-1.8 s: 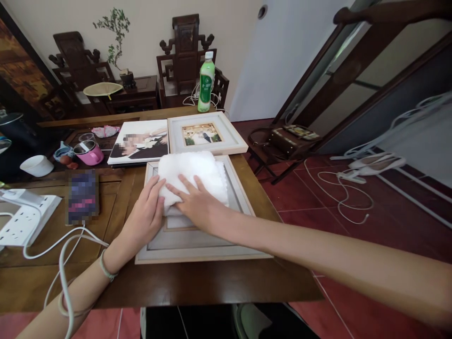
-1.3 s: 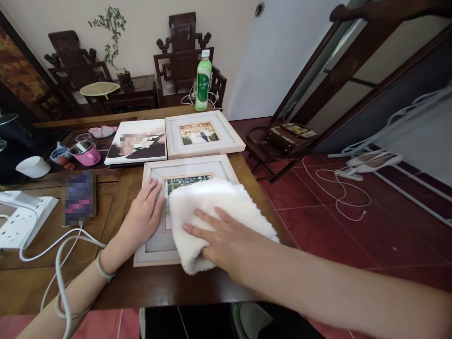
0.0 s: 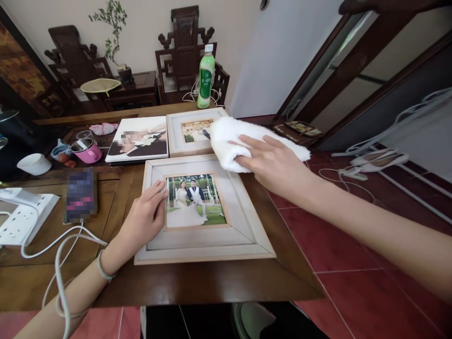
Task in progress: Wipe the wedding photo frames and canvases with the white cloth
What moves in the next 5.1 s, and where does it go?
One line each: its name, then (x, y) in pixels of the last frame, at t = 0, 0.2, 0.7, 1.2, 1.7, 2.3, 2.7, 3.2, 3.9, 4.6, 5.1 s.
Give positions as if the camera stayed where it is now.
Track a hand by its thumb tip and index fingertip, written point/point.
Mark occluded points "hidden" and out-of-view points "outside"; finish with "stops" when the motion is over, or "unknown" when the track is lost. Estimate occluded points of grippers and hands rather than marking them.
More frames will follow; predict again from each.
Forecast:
white fluffy cloth: (251, 145) (246, 168) (260, 213) (244, 180) (253, 207) (249, 195) (254, 216) (245, 192) (240, 191) (253, 242) (226, 168)
right hand: (257, 165)/(233, 169) (251, 184)/(229, 184) (252, 234)/(231, 235) (242, 200)/(220, 198) (252, 238)/(222, 230) (250, 226)/(221, 220) (257, 252)/(225, 244) (246, 223)/(220, 218) (239, 218)/(213, 212) (237, 266)/(221, 271) (223, 190)/(203, 183)

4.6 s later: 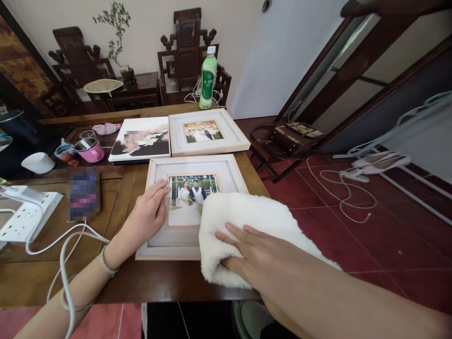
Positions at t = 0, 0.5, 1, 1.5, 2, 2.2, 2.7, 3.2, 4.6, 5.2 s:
white fluffy cloth: (254, 239) (228, 168) (246, 250) (225, 171) (213, 220) (255, 218) (203, 220) hidden hidden (262, 216)
left hand: (162, 201)/(172, 192) (162, 201)/(172, 191) (162, 200)/(169, 185) stops
right hand: (238, 262)/(223, 268) (224, 190)/(205, 182) (228, 284)/(215, 276) (226, 195)/(201, 189) (221, 268)/(196, 255) (254, 254)/(233, 253) (200, 262)/(190, 256) unknown

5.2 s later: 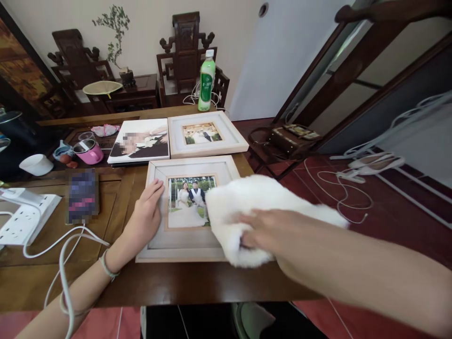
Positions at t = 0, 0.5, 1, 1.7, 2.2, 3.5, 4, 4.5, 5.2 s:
white fluffy cloth: (261, 218) (243, 176) (254, 197) (237, 162) (272, 236) (229, 185) (226, 184) (224, 194) (235, 231)
right hand: (261, 230)/(245, 240) (252, 196)/(227, 196) (262, 223)/(238, 227) (237, 181)/(220, 178) (272, 267)/(243, 266) (236, 209)/(204, 202) (225, 208)/(206, 208) (232, 215)/(198, 212) (217, 257)/(204, 261)

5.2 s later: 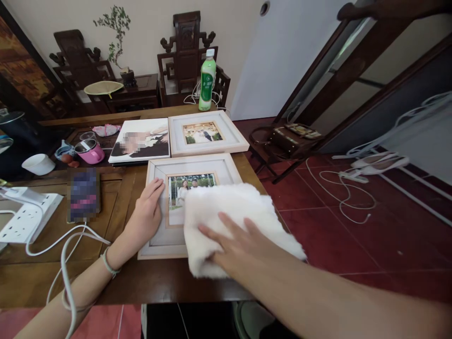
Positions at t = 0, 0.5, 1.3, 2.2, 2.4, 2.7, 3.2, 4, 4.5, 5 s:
white fluffy cloth: (235, 230) (209, 164) (203, 184) (241, 218) (232, 226) (198, 229) (235, 205) (174, 164) (237, 155) (284, 225)
left hand: (154, 202)/(167, 184) (155, 203)/(167, 185) (156, 200)/(166, 184) (163, 196)/(165, 181) (157, 198)/(165, 184) (152, 199)/(164, 183) (161, 196)/(165, 179) (163, 199)/(151, 172) (154, 205)/(162, 179) (156, 203)/(164, 182)
right hand: (217, 256)/(204, 260) (212, 188)/(188, 187) (204, 207)/(180, 206) (217, 248)/(207, 253) (206, 253)/(199, 256) (170, 269)/(165, 261) (246, 227)/(213, 232) (168, 181)/(160, 184) (236, 171)/(219, 179) (265, 247)/(248, 254)

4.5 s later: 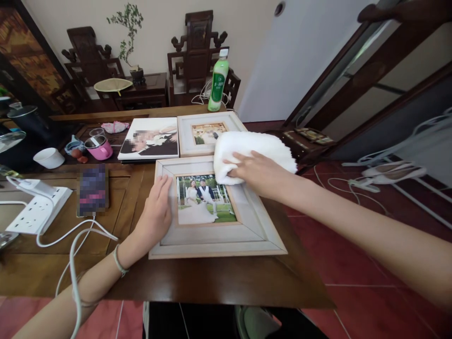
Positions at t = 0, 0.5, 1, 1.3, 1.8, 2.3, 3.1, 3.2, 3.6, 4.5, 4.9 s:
white fluffy cloth: (251, 157) (298, 231) (252, 163) (254, 171) (243, 161) (245, 192) (232, 169) (238, 185) (238, 217) (219, 230) (207, 170)
right hand: (249, 174)/(229, 180) (277, 252)/(259, 258) (255, 183)/(226, 177) (253, 192)/(228, 189) (268, 186)/(232, 178) (237, 219)/(219, 211) (228, 190)/(208, 184) (229, 211)/(210, 206) (225, 241)/(205, 234) (224, 259)/(192, 255) (202, 191)/(185, 189)

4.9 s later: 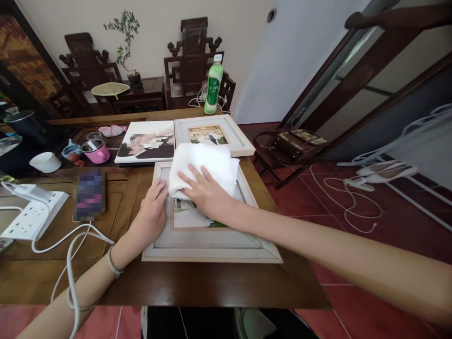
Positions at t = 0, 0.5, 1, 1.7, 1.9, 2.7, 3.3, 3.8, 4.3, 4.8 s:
white fluffy cloth: (203, 172) (214, 244) (201, 178) (234, 227) (265, 225) (263, 233) (251, 178) (272, 230) (252, 188) (258, 214)
left hand: (160, 203)/(173, 187) (162, 202)/(172, 187) (168, 197)/(172, 181) (172, 200)/(173, 186) (171, 201)/(173, 186) stops
right hand: (198, 194)/(181, 192) (220, 277)/(187, 271) (190, 201)/(179, 198) (216, 266)/(203, 257) (248, 264)/(229, 257) (259, 274)/(239, 275) (260, 196)/(238, 204) (282, 257)/(249, 267) (264, 210)/(240, 219) (272, 241)/(242, 252)

